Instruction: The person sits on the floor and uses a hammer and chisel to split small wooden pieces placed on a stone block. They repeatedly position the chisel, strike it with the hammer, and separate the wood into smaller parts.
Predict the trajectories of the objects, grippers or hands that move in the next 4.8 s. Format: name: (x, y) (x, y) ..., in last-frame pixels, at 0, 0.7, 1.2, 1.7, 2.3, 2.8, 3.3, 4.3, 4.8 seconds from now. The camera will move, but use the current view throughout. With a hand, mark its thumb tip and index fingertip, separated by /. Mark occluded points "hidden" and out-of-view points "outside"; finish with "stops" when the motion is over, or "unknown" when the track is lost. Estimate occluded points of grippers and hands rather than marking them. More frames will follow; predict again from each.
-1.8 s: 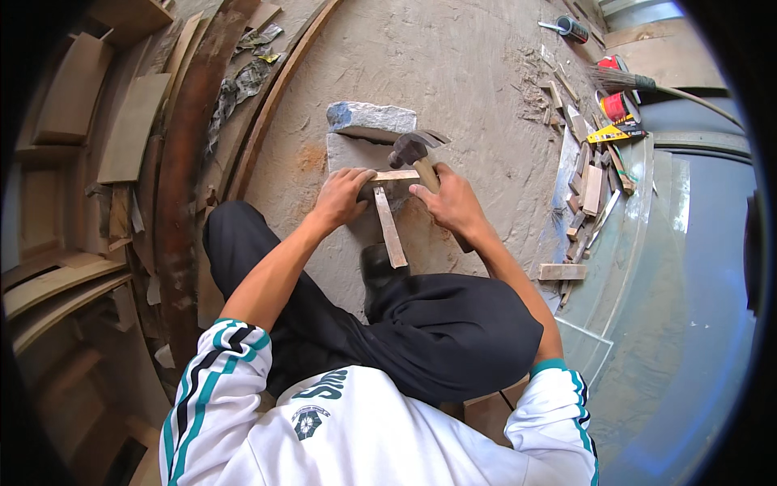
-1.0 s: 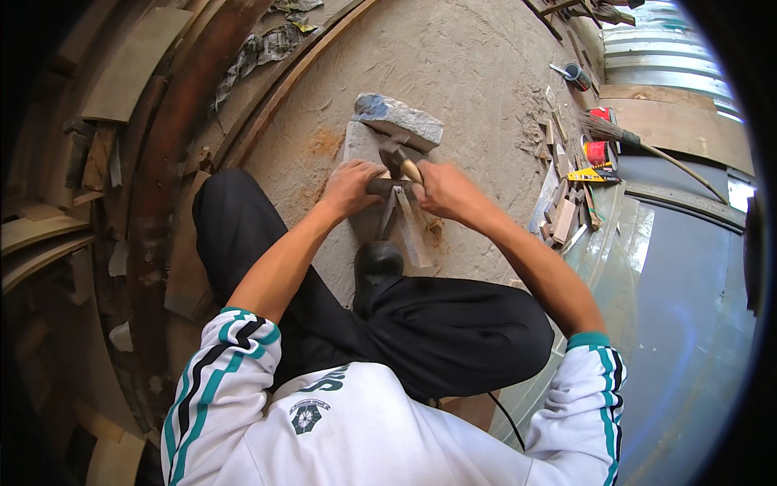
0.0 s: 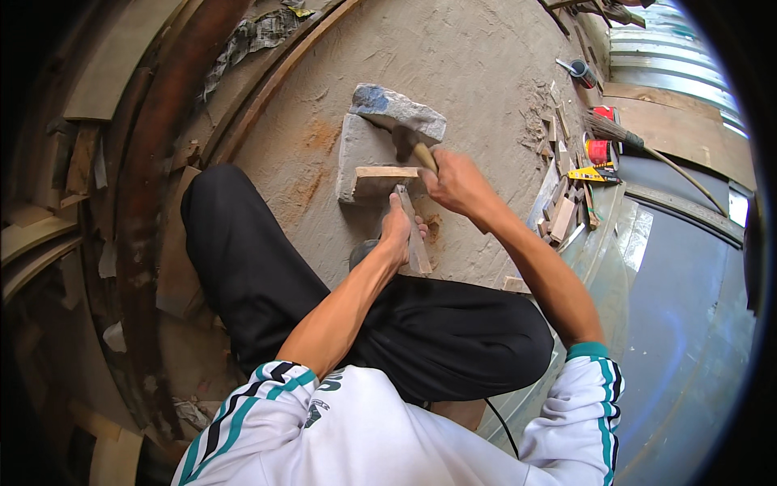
claw hammer with wooden handle: (425, 158) (431, 170) (466, 191) (458, 211) (472, 249) (457, 232) (457, 227) (465, 219) (470, 244)
L-shaped wooden frame corner: (412, 225) (410, 225) (412, 225) (413, 226) (412, 236) (398, 218) (390, 198) (409, 195) (419, 229)
left hand: (390, 193)/(414, 211) (391, 192)/(412, 210) (398, 200)/(394, 213) (410, 203)/(393, 209) (412, 236)/(399, 214) (380, 231)/(376, 202) (370, 211)/(361, 197) (383, 208)/(366, 199) (404, 202)/(403, 210)
right hand: (423, 174)/(433, 172) (428, 175)/(439, 178) (458, 193)/(460, 205) (446, 214)/(448, 221) (462, 248)/(458, 244) (446, 236)/(442, 233) (446, 228)/(441, 234) (456, 216)/(452, 222) (461, 244)/(456, 251)

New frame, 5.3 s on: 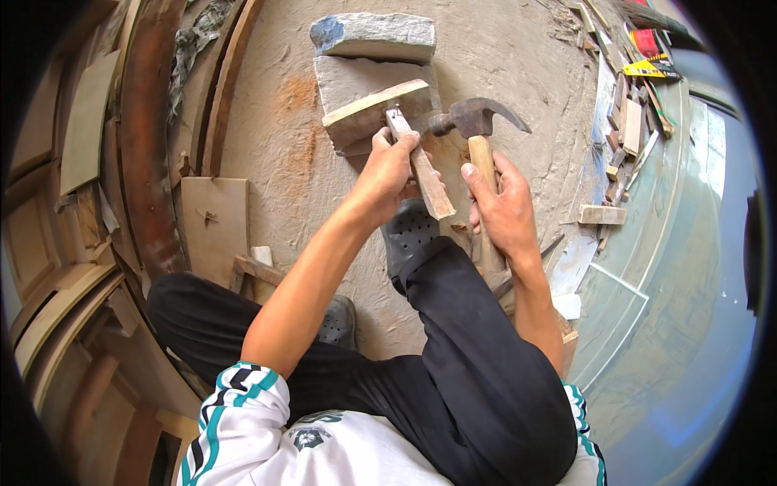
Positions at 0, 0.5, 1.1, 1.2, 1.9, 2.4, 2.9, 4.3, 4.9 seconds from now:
claw hammer with wooden handle: (482, 159) (449, 104) (459, 61) (446, 87) (480, 34) (496, 165) (539, 253) (482, 413) (466, 301)
L-shaped wooden frame corner: (418, 160) (421, 160) (416, 170) (418, 170) (422, 170) (414, 156) (429, 168) (392, 299) (362, 225)
left hand: (410, 130)/(411, 136) (389, 131)/(412, 135) (384, 139)/(413, 148) (386, 138)/(413, 148) (391, 136)/(413, 143) (427, 127)/(392, 135) (417, 174)/(382, 152) (378, 368)/(390, 348) (376, 286)/(376, 298)
right hand: (467, 166)/(469, 168) (444, 119)/(447, 107) (451, 78)/(453, 62) (441, 106)/(442, 85) (465, 50)/(471, 40) (484, 177)/(487, 165) (536, 296)/(544, 245) (467, 449)/(491, 398) (472, 332)/(497, 305)

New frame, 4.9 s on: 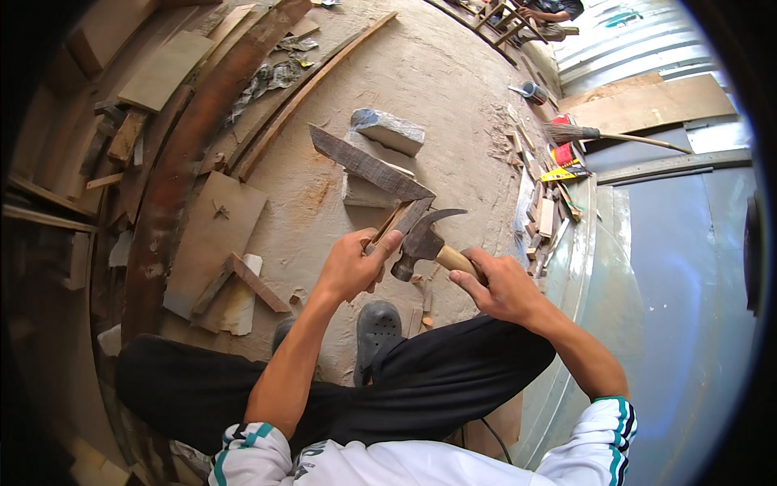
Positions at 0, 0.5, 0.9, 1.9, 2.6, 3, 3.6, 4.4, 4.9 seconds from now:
claw hammer with wooden handle: (450, 258) (434, 241) (452, 229) (424, 224) (400, 215) (379, 213) (409, 213) (422, 199) (429, 235)
L-shaped wooden frame corner: (401, 194) (381, 215) (402, 201) (361, 189) (327, 184) (306, 200) (349, 199) (347, 179) (354, 208)
left hand: (401, 233)/(386, 262) (386, 239)/(390, 268) (401, 223)/(402, 254) (393, 240)/(359, 218) (354, 235)/(348, 235) (349, 248)/(346, 242) (364, 239)/(386, 238) (379, 241)/(369, 259) (379, 278)/(369, 294)
right hand: (457, 275)/(468, 265) (426, 251)/(458, 244) (440, 239)/(470, 234) (447, 250)/(465, 235) (430, 231)/(448, 223) (417, 221)/(431, 210) (410, 235)/(446, 212) (410, 223)/(456, 205) (412, 253)/(465, 239)

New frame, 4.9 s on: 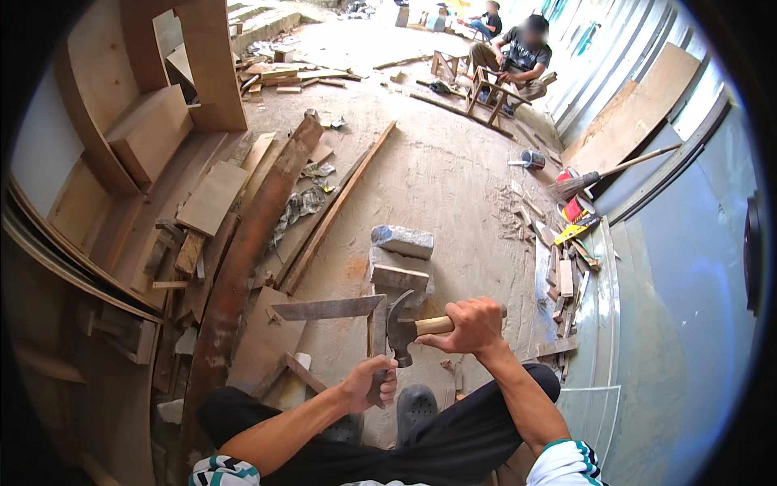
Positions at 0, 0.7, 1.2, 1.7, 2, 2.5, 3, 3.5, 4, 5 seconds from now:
claw hammer with wooden handle: (430, 327) (438, 335) (435, 344) (438, 306) (444, 312) (437, 299) (438, 295) (400, 317) (395, 328) hidden
L-shaped wooden frame corner: (370, 315) (375, 318) (379, 320) (353, 285) (344, 289) (381, 319) (390, 311) (303, 288) (260, 287) (247, 300)
left hand: (394, 363)/(388, 376) (412, 369)/(416, 359) (402, 385)/(417, 361) (393, 339)/(380, 346) (371, 326)/(360, 338) (392, 361)/(376, 371) (399, 363)/(393, 355) (336, 305)/(326, 304) (279, 289)/(273, 291) (268, 319)/(256, 316)
right hand: (417, 343)/(460, 325) (426, 347)/(468, 333) (423, 355)/(464, 343) (426, 317)/(443, 330) (433, 319)/(457, 338) (410, 319)/(409, 314) (409, 318)/(405, 302) (393, 327)/(397, 320) (415, 338)/(417, 333) unknown

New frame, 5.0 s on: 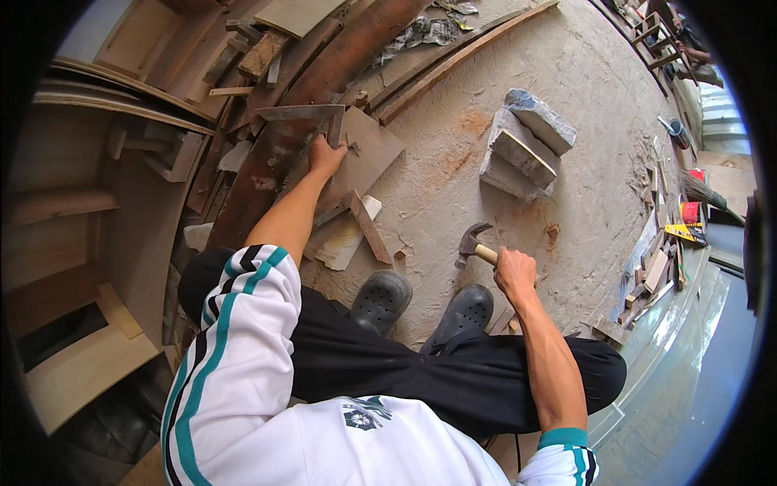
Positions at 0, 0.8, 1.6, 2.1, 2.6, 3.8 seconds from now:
claw hammer with wooden handle: hidden (482, 253) (486, 257) (490, 262) (506, 266) (532, 291)
L-shaped wooden frame corner: (329, 119) (334, 121) (356, 118) (350, 112) (462, 120) (612, 232)
left hand: (347, 146)/(333, 140) (349, 146)/(337, 141) (360, 149)/(347, 142) (362, 136)/(352, 136) (466, 127)/(462, 127) (541, 220)/(546, 210)

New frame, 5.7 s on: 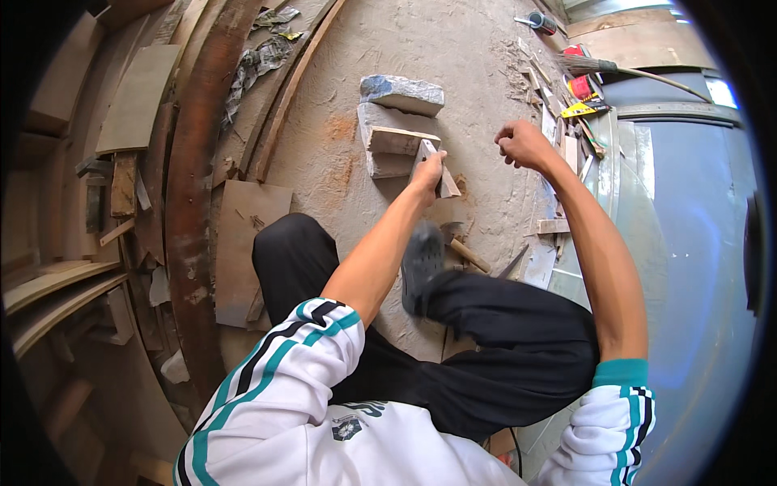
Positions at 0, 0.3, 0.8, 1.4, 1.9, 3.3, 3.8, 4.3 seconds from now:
L-shaped wooden frame corner: (436, 164) (441, 161) (439, 161) (439, 161) (439, 161) (434, 161) (425, 167) (422, 179)
left hand: (444, 151)/(445, 162) (441, 152)/(444, 166) (325, 155)/(313, 162) (247, 208)/(215, 221) (251, 178)/(218, 190) (396, 162)/(408, 136) (391, 159)/(408, 131) (407, 122)/(406, 119)
right hand: (504, 144)/(497, 145) (477, 151)/(470, 152) (391, 143)/(394, 143) (318, 224)/(319, 225) (337, 172)/(333, 174) (425, 179)/(423, 183) (421, 171)/(421, 179) (429, 137)/(423, 136)

